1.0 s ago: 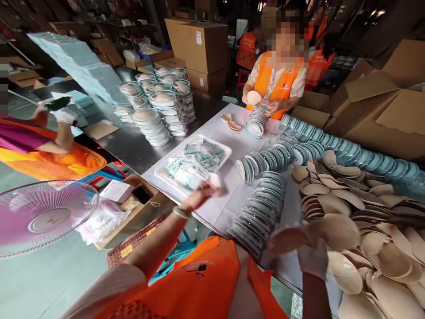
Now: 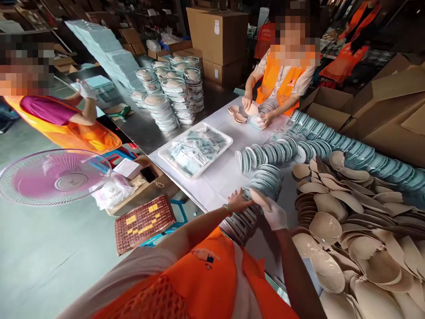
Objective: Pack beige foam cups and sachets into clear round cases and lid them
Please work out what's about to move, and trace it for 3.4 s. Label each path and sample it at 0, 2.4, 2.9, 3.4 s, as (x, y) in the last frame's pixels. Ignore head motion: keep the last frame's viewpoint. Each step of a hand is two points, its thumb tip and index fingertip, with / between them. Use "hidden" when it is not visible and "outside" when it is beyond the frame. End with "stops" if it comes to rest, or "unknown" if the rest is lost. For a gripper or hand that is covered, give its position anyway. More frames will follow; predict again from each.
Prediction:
beige foam cup: hidden (243, 233) (285, 196) hidden
left hand: (253, 201)/(240, 186) (244, 217)/(248, 204) (265, 191)/(255, 179) (263, 196)/(253, 182)
right hand: (268, 209)/(269, 209) (250, 239)/(250, 222) (282, 200)/(287, 195) (266, 200)/(266, 198)

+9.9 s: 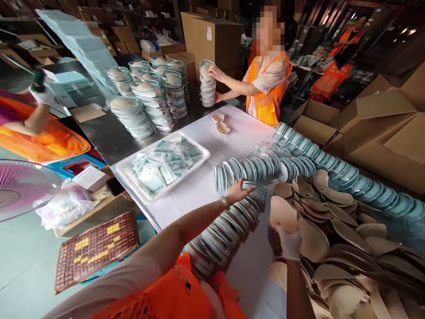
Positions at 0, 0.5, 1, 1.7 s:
left hand: (255, 192)/(247, 184) (254, 201)/(247, 181) unknown

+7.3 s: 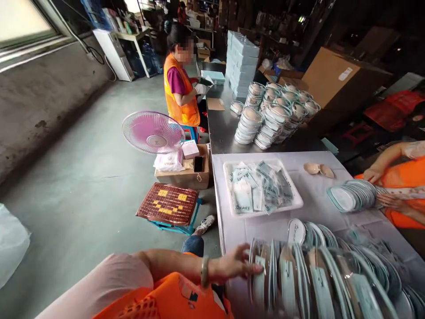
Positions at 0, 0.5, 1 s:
tall stack of clear round cases: (312, 282) (247, 132) (250, 132)

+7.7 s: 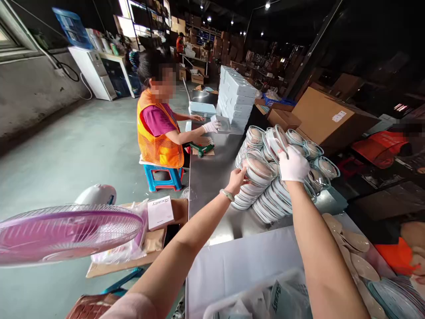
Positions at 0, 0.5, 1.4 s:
short stack of clear round cases: (274, 146) (258, 155) (337, 245)
left hand: (250, 165)/(247, 170) (247, 168)/(241, 165) outside
right hand: (280, 150)/(283, 150) (254, 146)/(264, 154) outside

